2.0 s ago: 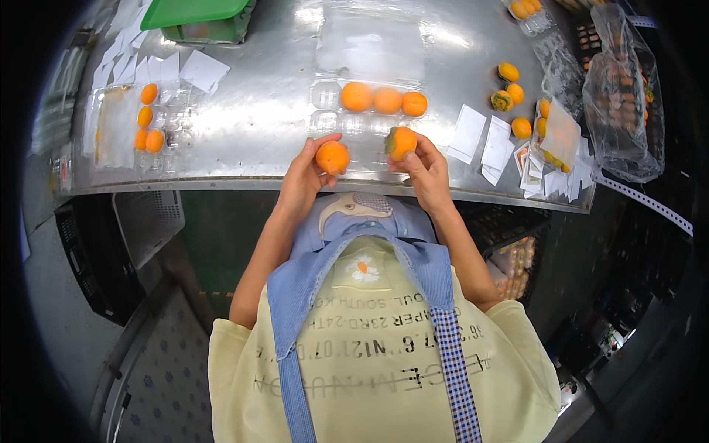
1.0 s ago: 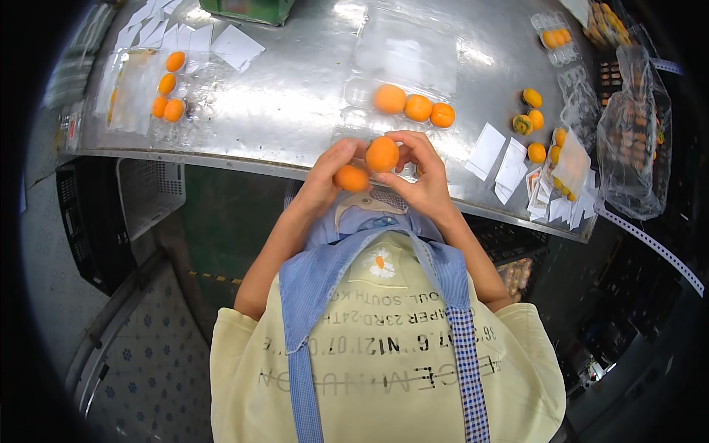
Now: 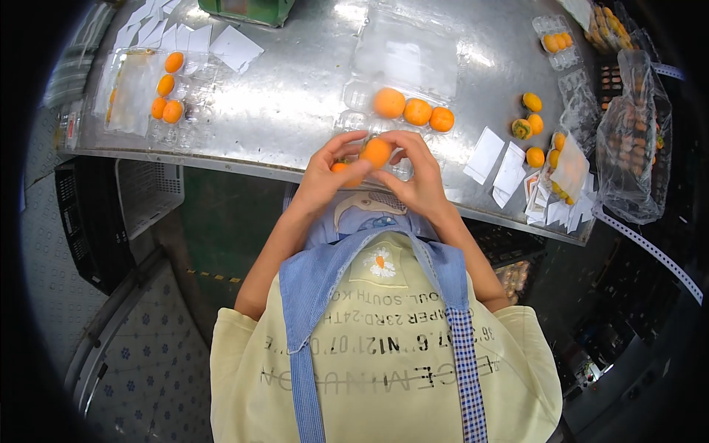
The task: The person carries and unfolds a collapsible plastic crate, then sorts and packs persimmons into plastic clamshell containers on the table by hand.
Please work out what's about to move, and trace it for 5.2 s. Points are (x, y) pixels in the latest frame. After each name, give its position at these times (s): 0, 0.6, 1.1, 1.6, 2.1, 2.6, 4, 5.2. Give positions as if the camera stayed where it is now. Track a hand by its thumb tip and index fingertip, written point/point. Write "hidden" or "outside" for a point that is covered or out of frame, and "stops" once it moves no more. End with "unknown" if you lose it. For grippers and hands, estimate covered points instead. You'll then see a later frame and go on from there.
orange persimmon: (341, 169) (330, 146) (388, 147) (686, 183) hidden hidden hidden hidden
orange persimmon: (376, 153) (365, 137) (413, 137) (684, 158) hidden hidden hidden hidden
yellow persimmon: hidden (435, 171) (435, 171) (435, 171) (435, 171) (441, 173) (393, 155) (390, 149)
left hand: (364, 160)/(364, 138) (318, 140)/(335, 125) (393, 174)/(389, 128) (387, 159)/(386, 153) (359, 159)/(359, 152) (372, 156)/(373, 149) (399, 152)/(396, 141) (397, 159)/(390, 134)
right hand: (379, 170)/(386, 137) (363, 156)/(372, 121) (433, 129)/(397, 120) (682, 185)/(668, 155) (466, 160)/(470, 147) (434, 186)/(447, 162) (474, 145)/(487, 126) (527, 105)/(544, 101)

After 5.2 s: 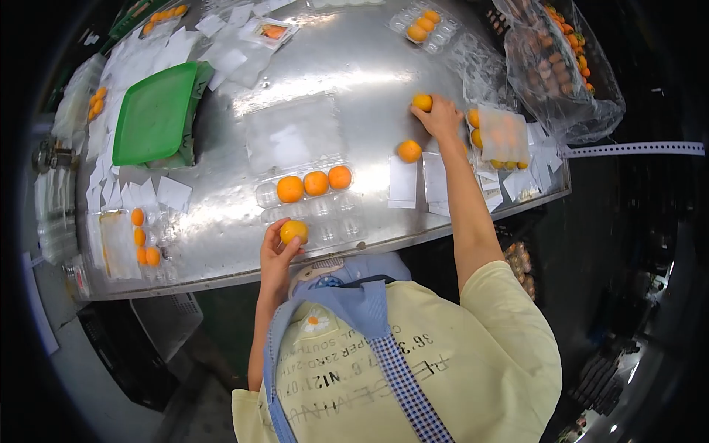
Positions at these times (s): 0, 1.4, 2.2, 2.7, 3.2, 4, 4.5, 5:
yellow persimmon: (294, 233) (203, 280) (151, 297) (121, 305) (118, 275) (121, 253) stops
orange persimmon: (137, 217) (137, 217) (137, 217) (137, 217) (137, 217) (137, 217) (137, 219) (163, 203)
clear plastic clamshell container: (140, 244) (140, 244) (140, 244) (141, 248) (136, 245) (132, 247) (166, 229) (166, 229)
small yellow persimmon: (422, 103) (421, 140) hidden hidden hidden hidden hidden hidden
left hand: (299, 239)/(289, 220) (193, 295)/(182, 284) (141, 309)/(139, 306) (109, 313)/(108, 309) (107, 284)/(101, 278) (109, 266)/(101, 261) (104, 276)/(95, 274) (111, 266)/(103, 261)
right hand: (415, 110)/(431, 94) (401, 148)/(427, 133) (374, 125)/(392, 115) (96, 267)/(89, 261) (99, 270)/(91, 268) (95, 266)/(83, 262) (130, 234)/(123, 221) (151, 217)/(147, 200)

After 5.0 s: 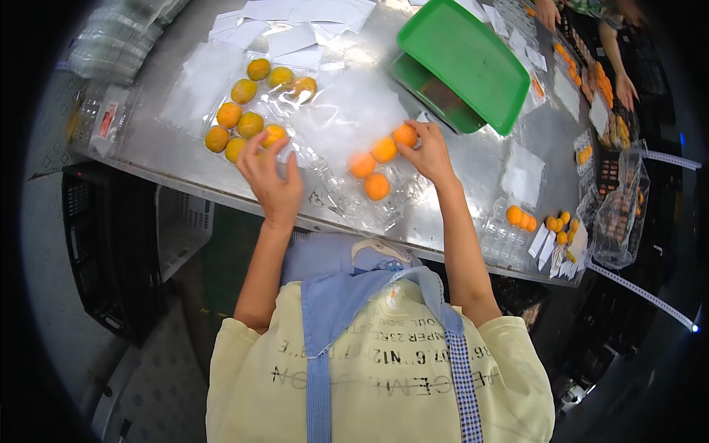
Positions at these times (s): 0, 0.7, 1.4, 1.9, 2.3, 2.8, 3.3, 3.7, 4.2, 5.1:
orange persimmon: (404, 136) (439, 162) (482, 220) (524, 224) (522, 231) (518, 239) (514, 236) (519, 244) (516, 245) (513, 244)
left hand: (294, 156)/(287, 140) (385, 172)/(384, 148) (490, 212)/(490, 206) (502, 230)/(498, 215) (483, 237)/(480, 231) (478, 231)/(476, 228) (483, 230)/(481, 221) (531, 253)/(527, 234) (526, 252)/(524, 236) (519, 255)/(518, 236)
right hand: (401, 144)/(409, 123) (439, 178)/(457, 151) (488, 236)/(501, 211) (527, 236)/(534, 221) (526, 242)/(537, 228) (523, 248)/(531, 236) (520, 247)/(527, 233) (523, 257)/(533, 239) (522, 258)/(531, 241) (519, 257)/(526, 237)

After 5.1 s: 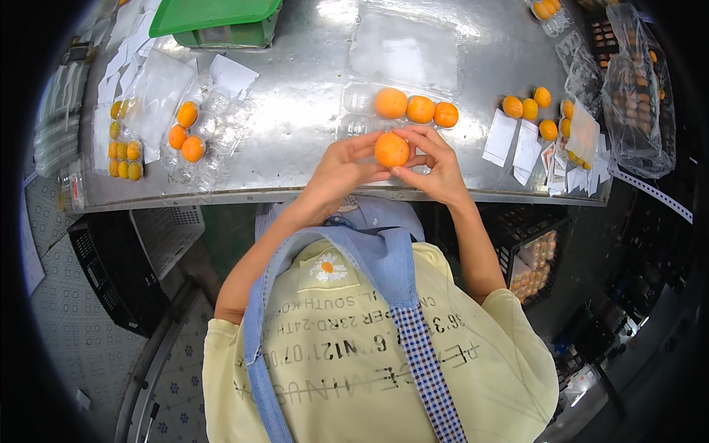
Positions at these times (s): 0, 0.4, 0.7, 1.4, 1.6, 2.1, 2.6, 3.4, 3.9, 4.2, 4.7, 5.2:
orange persimmon: (391, 150) (391, 149) (391, 149) (671, 114) hidden hidden hidden hidden hidden hidden hidden hidden
left hand: (381, 167)/(386, 134) (385, 158)/(385, 136) (384, 161)/(384, 134) (378, 150)/(381, 145) (376, 152)/(376, 145) (350, 159)/(350, 156) (343, 177)/(344, 176) (314, 180)/(316, 177) (250, 195)/(252, 188) (229, 196)/(230, 189) (215, 189)/(219, 180) (212, 180)/(214, 175)
right hand: (397, 170)/(396, 131) (397, 170)/(396, 131) (398, 169)/(396, 131) (667, 132)/(656, 109) (665, 105)/(658, 87) (368, 146)/(361, 141) (347, 169)/(343, 165) (310, 168)/(306, 171) (244, 185)/(239, 183) (216, 188)/(216, 187) (205, 178)/(203, 178) (200, 169)/(201, 168)

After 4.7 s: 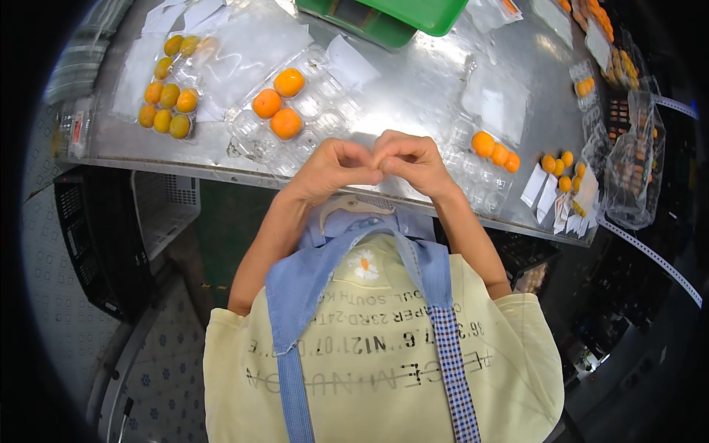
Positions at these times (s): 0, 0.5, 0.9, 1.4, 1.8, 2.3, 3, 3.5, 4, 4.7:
orange persimmon: (267, 104) (267, 104) (267, 104) (267, 104) (271, 105) (274, 105) (309, 134) (338, 154) (404, 159) (435, 166)
orange persimmon: (286, 123) (286, 123) (286, 123) (282, 124) (292, 122) (339, 120) (338, 129) (363, 146) (445, 162) (492, 175)
left hand: (376, 180)/(377, 172) (370, 170)/(370, 165) (300, 152)/(300, 143) (254, 123)/(245, 108) (274, 110)/(263, 90) (280, 114)/(266, 91) (338, 150)/(332, 102) (378, 168)/(369, 127) (427, 178)/(420, 137) (450, 167)/(448, 156)
right hand: (380, 166)/(373, 165) (371, 154)/(366, 153) (349, 116)/(344, 120) (281, 137)/(286, 108) (288, 135)/(293, 103) (336, 125)/(334, 105) (348, 130)/(343, 104) (416, 138)/(410, 150) (449, 178)/(464, 150) (494, 189)/(511, 170)

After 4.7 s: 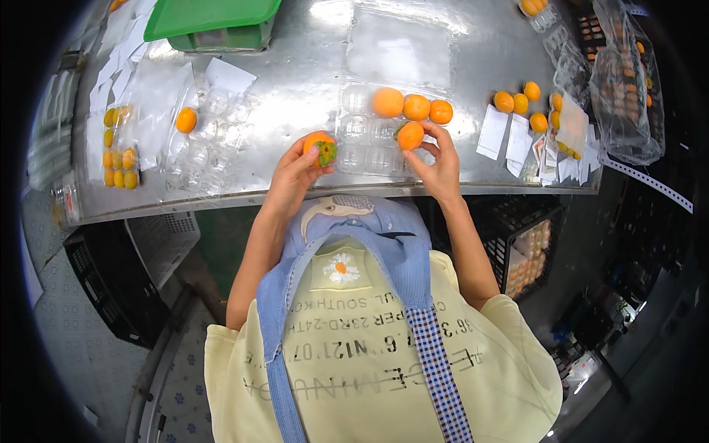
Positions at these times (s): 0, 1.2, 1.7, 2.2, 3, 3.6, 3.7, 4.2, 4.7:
orange persimmon: (186, 120) (186, 120) (186, 120) (186, 120) (186, 120) (187, 119) (187, 121) (219, 132) (293, 154)
orange persimmon: (319, 148) (357, 153) (346, 141) (344, 155) hidden hidden hidden hidden hidden
orange persimmon: (410, 135) (384, 129) stops
left hand: (316, 147)/(325, 133) (352, 173)/(347, 135) (335, 157)/(335, 123) (343, 163)/(341, 132) (301, 145)/(297, 131) (193, 126)/(175, 113) (193, 126)/(173, 114) (222, 147)/(204, 122) (287, 162)/(286, 134)
right hand: (407, 151)/(423, 122) (359, 172)/(360, 131) (369, 151)/(362, 133) (357, 173)/(357, 142) (581, 63)/(573, 51) (411, 115)/(406, 109) (407, 119)/(402, 112) (341, 138)/(335, 129) (305, 161)/(295, 135)

